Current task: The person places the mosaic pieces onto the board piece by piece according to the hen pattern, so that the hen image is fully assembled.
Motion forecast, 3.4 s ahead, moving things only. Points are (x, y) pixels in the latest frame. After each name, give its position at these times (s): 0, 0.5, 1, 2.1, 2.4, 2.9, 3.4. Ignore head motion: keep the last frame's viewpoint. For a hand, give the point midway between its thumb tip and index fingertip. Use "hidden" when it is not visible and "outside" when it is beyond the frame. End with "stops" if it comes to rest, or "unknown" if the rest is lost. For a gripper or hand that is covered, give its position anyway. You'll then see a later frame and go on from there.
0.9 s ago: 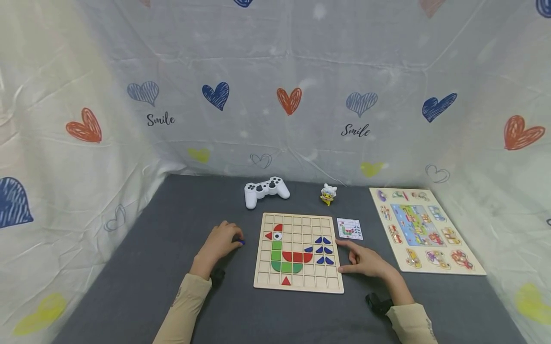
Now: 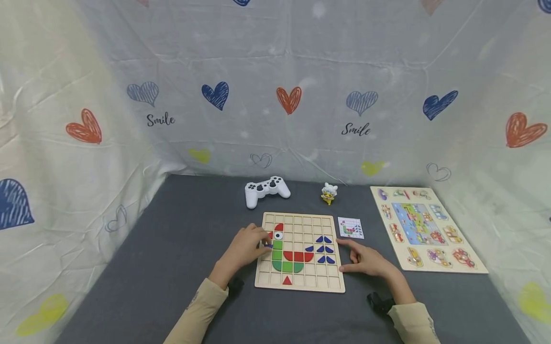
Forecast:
small blue mosaic piece: (269, 246) (290, 260) (306, 263) (334, 272) stops
left hand: (269, 250) (291, 263) (308, 268) (333, 274) stops

